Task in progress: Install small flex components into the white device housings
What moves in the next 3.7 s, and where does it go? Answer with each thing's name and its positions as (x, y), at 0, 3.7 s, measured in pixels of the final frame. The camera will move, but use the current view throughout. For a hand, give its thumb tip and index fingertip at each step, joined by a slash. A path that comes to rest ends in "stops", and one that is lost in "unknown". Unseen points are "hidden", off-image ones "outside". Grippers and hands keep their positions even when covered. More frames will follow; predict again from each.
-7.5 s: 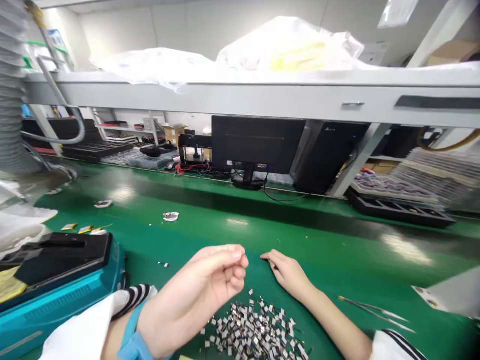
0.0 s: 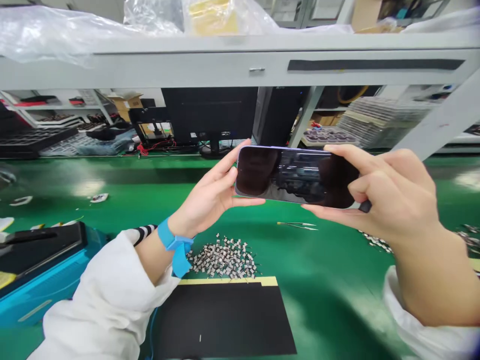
purple smartphone: (299, 177) (294, 189)
left hand: (241, 167)/(248, 139) (248, 175)/(258, 154)
right hand: (308, 204)/(362, 205) (301, 201)/(328, 160)

